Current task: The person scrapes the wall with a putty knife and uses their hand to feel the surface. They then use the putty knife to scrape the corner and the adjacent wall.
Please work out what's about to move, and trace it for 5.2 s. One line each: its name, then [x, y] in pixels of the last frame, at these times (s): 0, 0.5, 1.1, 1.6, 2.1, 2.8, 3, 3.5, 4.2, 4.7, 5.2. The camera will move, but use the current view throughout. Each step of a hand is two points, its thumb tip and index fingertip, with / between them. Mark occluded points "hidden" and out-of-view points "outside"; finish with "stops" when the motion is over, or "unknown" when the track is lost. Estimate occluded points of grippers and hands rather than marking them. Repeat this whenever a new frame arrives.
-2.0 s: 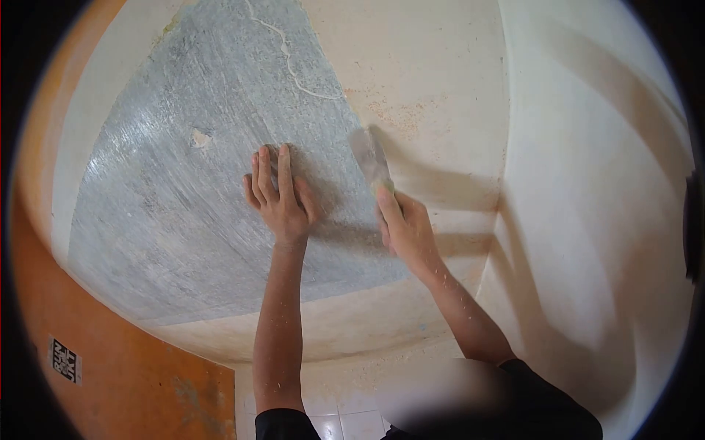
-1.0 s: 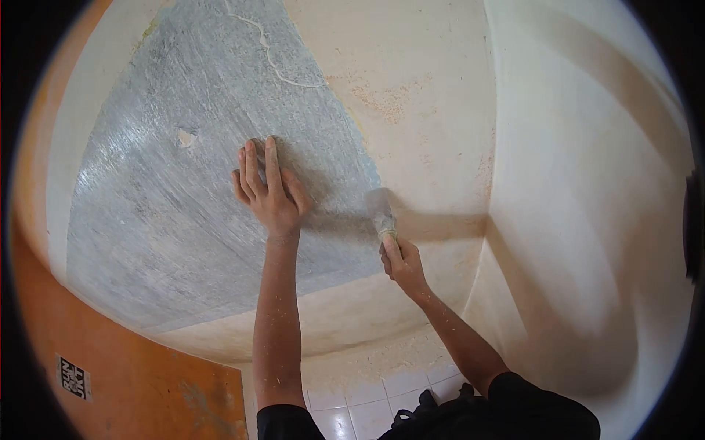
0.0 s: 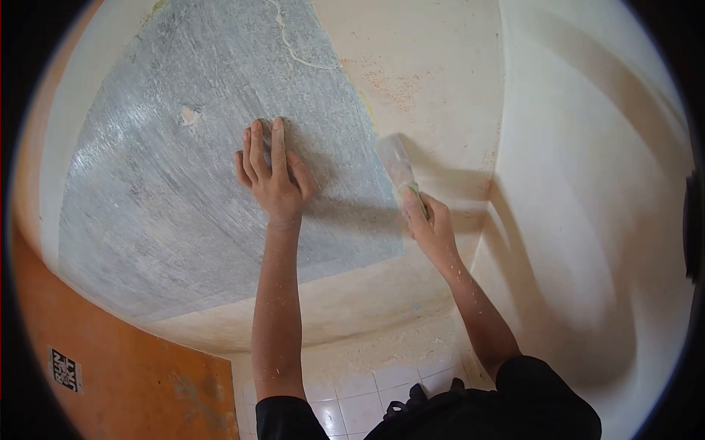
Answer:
putty knife with green handle: [405, 181] [405, 131] [415, 217] [388, 149] [370, 106] [385, 121] [395, 135] [399, 125] [398, 117] [395, 115] [390, 119]
right hand: [405, 193]/[405, 216] [407, 154]/[412, 178] [414, 230]/[410, 241] [388, 159]/[390, 190] [376, 124]/[383, 165] [389, 133]/[396, 172] [395, 143]/[397, 179] [399, 140]/[406, 169] [397, 132]/[406, 161] [394, 129]/[403, 153] [389, 136]/[396, 170]

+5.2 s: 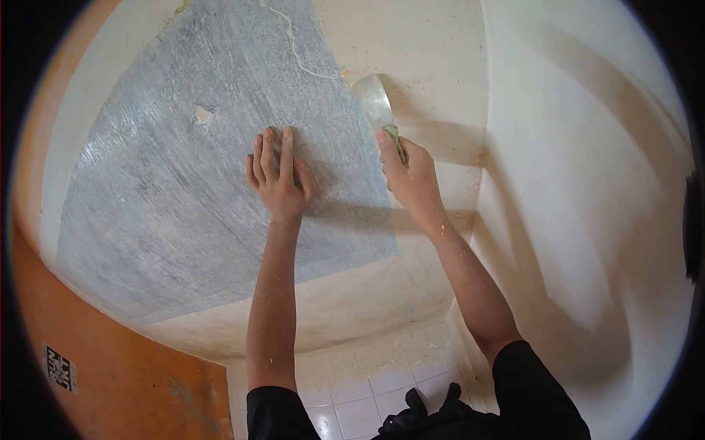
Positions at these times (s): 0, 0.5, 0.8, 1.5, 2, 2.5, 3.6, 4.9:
putty knife with green handle: [384, 123] [386, 117] [389, 118] [375, 92] [384, 117] [371, 131] [370, 140] [374, 119]
right hand: [383, 138]/[390, 169] [384, 128]/[390, 158] [387, 129]/[396, 159] [377, 109]/[391, 141] [381, 128]/[394, 159] [375, 134]/[382, 173] [375, 140]/[382, 180] [373, 121]/[381, 159]

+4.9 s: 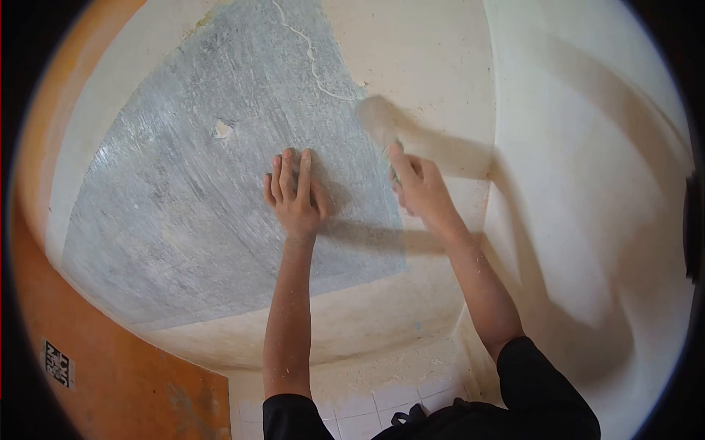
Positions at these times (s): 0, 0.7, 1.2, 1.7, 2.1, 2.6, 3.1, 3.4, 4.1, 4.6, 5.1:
putty knife with green handle: [389, 141] [376, 112] [372, 115] [379, 142] [352, 142] [362, 126] [371, 137] [367, 118] [371, 127] [361, 109] [360, 97]
left hand: [309, 181]/[305, 154] [309, 182]/[304, 155] [310, 182]/[305, 155] [346, 182]/[339, 161] [367, 156]/[372, 154] [377, 141]/[348, 123] [386, 149]/[362, 134] [386, 138]/[361, 122] [384, 134]/[357, 116] [377, 118]/[354, 103] [377, 107]/[355, 90]
right hand: [389, 142]/[395, 179] [376, 115]/[384, 153] [378, 110]/[384, 152] [383, 159]/[386, 168] [405, 99]/[405, 86] [439, 93]/[443, 66] unknown

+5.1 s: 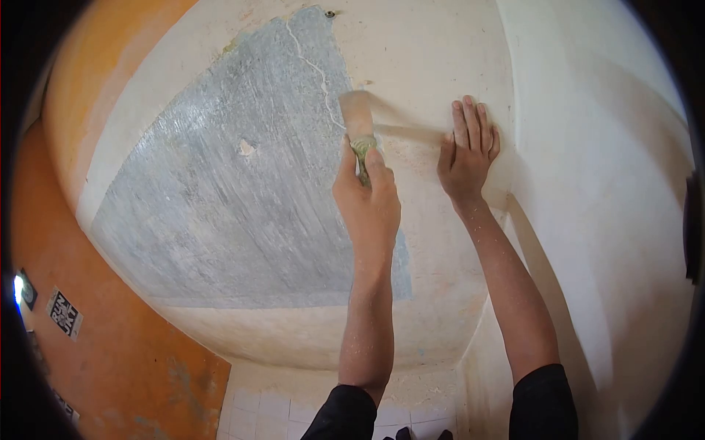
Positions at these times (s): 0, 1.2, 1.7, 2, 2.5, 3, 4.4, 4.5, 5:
putty knife with green handle: [361, 136] [356, 108] [354, 85] [351, 82] [340, 60] [357, 121] [349, 113] [350, 106] [339, 87]
left hand: [374, 149]/[359, 128] [370, 124]/[370, 113] [368, 97]/[374, 92] [365, 88]/[373, 85] [357, 66]/[361, 63] [367, 133]/[349, 116] [360, 125]/[347, 105] [361, 112]/[349, 92] [354, 91]/[357, 78]

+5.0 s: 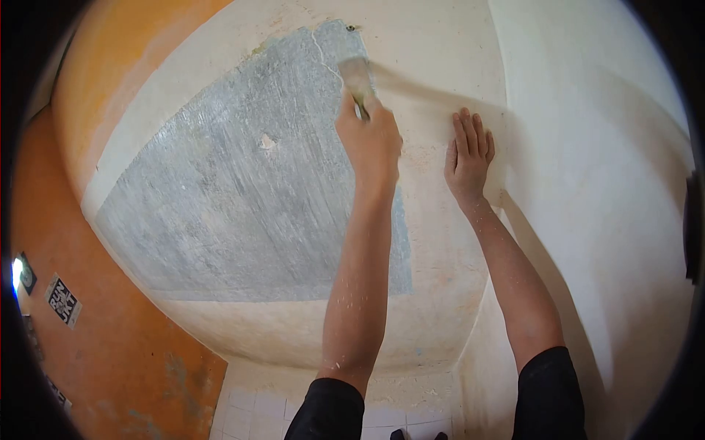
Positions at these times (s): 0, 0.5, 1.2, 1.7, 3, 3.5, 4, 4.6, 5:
putty knife with green handle: [359, 92] [358, 81] [371, 139] [367, 119] [364, 98] [362, 77] [356, 62] [358, 69] [360, 83]
left hand: [372, 96]/[374, 85] [370, 90]/[363, 78] [381, 153]/[364, 134] [381, 135]/[365, 114] [374, 109]/[358, 91] [371, 90]/[365, 76] [369, 80]/[365, 71] [367, 79]/[359, 70] [371, 82]/[369, 77]

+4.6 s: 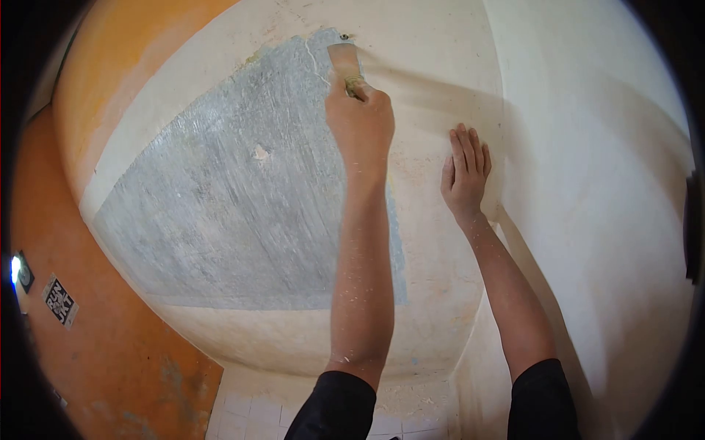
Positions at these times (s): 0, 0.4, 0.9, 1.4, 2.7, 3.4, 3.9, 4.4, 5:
putty knife with green handle: [350, 79] [352, 94] [348, 93] [361, 159] [366, 135] [366, 148] [359, 126] [361, 104] [358, 91]
left hand: [359, 91]/[352, 80] [363, 94]/[362, 87] [359, 96]/[355, 89] [353, 163]/[372, 163] [360, 143]/[379, 145] [357, 144]/[377, 143] [349, 132]/[370, 131] [356, 112]/[376, 111] [352, 99]/[371, 99]

